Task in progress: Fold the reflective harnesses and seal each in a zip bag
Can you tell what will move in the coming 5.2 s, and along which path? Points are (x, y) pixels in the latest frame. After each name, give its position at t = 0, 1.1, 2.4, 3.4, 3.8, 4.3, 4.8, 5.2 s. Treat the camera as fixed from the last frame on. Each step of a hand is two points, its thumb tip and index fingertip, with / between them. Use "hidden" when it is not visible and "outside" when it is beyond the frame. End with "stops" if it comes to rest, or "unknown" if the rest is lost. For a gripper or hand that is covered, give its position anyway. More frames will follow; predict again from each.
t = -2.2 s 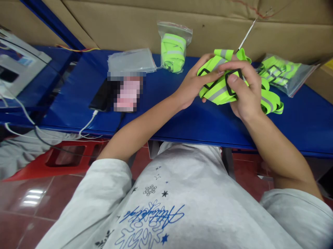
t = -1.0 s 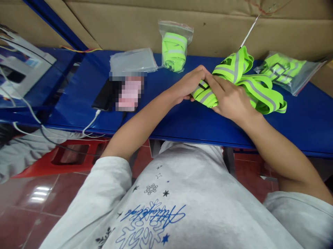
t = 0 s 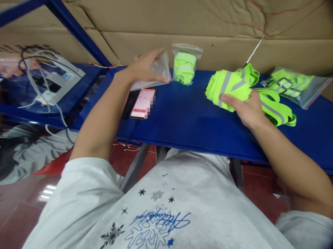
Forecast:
neon green reflective harness: (227, 89) (258, 76) (218, 92) (225, 143) (211, 128) (210, 122) (209, 121) (207, 116)
clear zip bag: (156, 71) (206, 87) (196, 95) (222, 133) (209, 123) (211, 117) (211, 117) (210, 111)
left hand: (173, 83)/(168, 47) (226, 109)/(230, 59) (226, 113)/(231, 68) (227, 111)/(223, 112) (210, 101)/(206, 94) (210, 95)/(212, 88) (214, 91)/(215, 93) (212, 83)/(214, 84)
right hand: (218, 98)/(221, 93) (248, 86)/(249, 71) (219, 95)/(232, 88) (230, 116)/(235, 119) (227, 105)/(228, 108) (230, 105)/(231, 97) (230, 104)/(232, 103) (233, 101)/(239, 102)

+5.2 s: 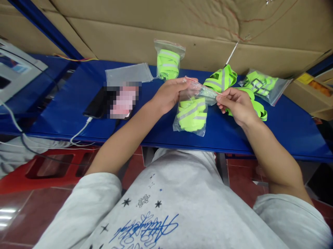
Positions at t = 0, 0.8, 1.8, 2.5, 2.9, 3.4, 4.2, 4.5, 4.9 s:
neon green reflective harness: (192, 114) (197, 122) (201, 131) (201, 132) (201, 131) (204, 118) (199, 105) (191, 84) (193, 68)
clear zip bag: (193, 108) (198, 116) (200, 126) (200, 126) (200, 126) (207, 110) (203, 96) (193, 76) (194, 59)
left hand: (195, 81)/(197, 83) (204, 91)/(207, 91) (211, 103)/(214, 106) (212, 104)/(206, 105) (212, 100)/(207, 108) (211, 107)/(210, 100) (199, 87)/(197, 84) (188, 68)/(188, 67) (192, 50)/(185, 41)
right hand: (214, 98)/(220, 100) (213, 102)/(218, 103) (207, 109)/(214, 109) (204, 111)/(212, 110) (207, 105)/(211, 110) (239, 84)/(227, 90) (213, 101)/(210, 90) (205, 110)/(204, 94) (201, 115)/(199, 101)

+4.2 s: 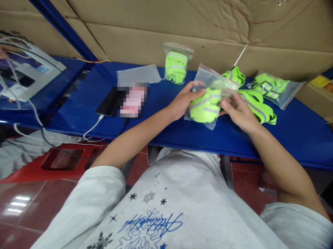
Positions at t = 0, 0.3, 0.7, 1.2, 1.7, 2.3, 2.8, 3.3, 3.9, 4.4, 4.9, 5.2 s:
neon green reflective harness: (206, 106) (198, 86) (200, 70) (197, 71) stops
clear zip bag: (210, 97) (201, 77) (202, 61) (198, 64) stops
neon green reflective harness: (234, 77) (234, 77) (234, 77) (234, 77) (227, 82) (231, 71) (205, 96) (201, 103) (198, 99) (222, 98) (230, 105) (205, 118)
left hand: (207, 89)/(204, 86) (196, 69)/(196, 68) (201, 52)/(194, 43) (210, 93)/(220, 78) (206, 107)/(210, 104) (208, 96)/(209, 75) (214, 105)/(210, 80) (199, 99)/(208, 94) (197, 85)/(193, 68) (198, 80)/(200, 86) (209, 108)/(214, 93) (210, 101)/(215, 75)
right hand: (220, 103)/(217, 92) (211, 111)/(211, 95) (208, 116)/(205, 102) (206, 119)/(202, 112) (222, 105)/(213, 95) (232, 73)/(237, 58) (216, 87)/(218, 84) unknown

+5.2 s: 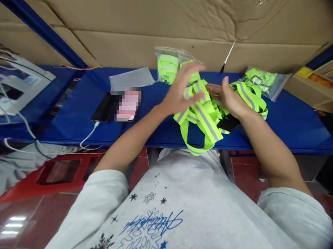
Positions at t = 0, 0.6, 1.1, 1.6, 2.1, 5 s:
neon green reflective harness: (200, 115) (194, 77) (196, 95) (195, 94) (195, 95) (186, 113)
left hand: (204, 98)/(206, 73) (180, 62)/(182, 65) (216, 119)/(218, 113) (208, 119)/(209, 113) (204, 119)/(207, 111) (47, 42)/(20, 34)
right hand: (223, 73)/(204, 88) (217, 105)/(216, 101) (216, 122)/(212, 109) (210, 125)/(207, 111) (213, 121)/(210, 112) unknown

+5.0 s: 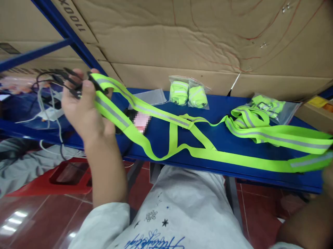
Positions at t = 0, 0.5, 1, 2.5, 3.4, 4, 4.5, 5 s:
neon green reflective harness: (190, 135) (207, 135) (203, 139) (221, 97) (211, 97) (202, 123) (201, 131) (200, 135)
left hand: (94, 82)/(79, 76) (209, 119)/(210, 112) (209, 129)/(212, 126) unknown

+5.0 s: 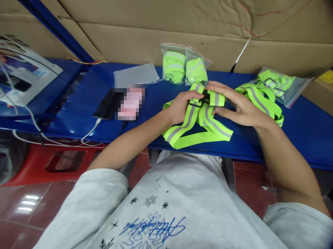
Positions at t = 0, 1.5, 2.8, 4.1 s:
neon green reflective harness: (200, 116) (199, 115) (198, 114) (202, 109)
left hand: (206, 94)/(211, 95) (203, 99)/(204, 89) (213, 101)/(213, 90) (213, 96)/(210, 73)
right hand: (213, 114)/(207, 92) (220, 98)/(215, 79) (216, 97)/(208, 87) (225, 99)/(222, 79)

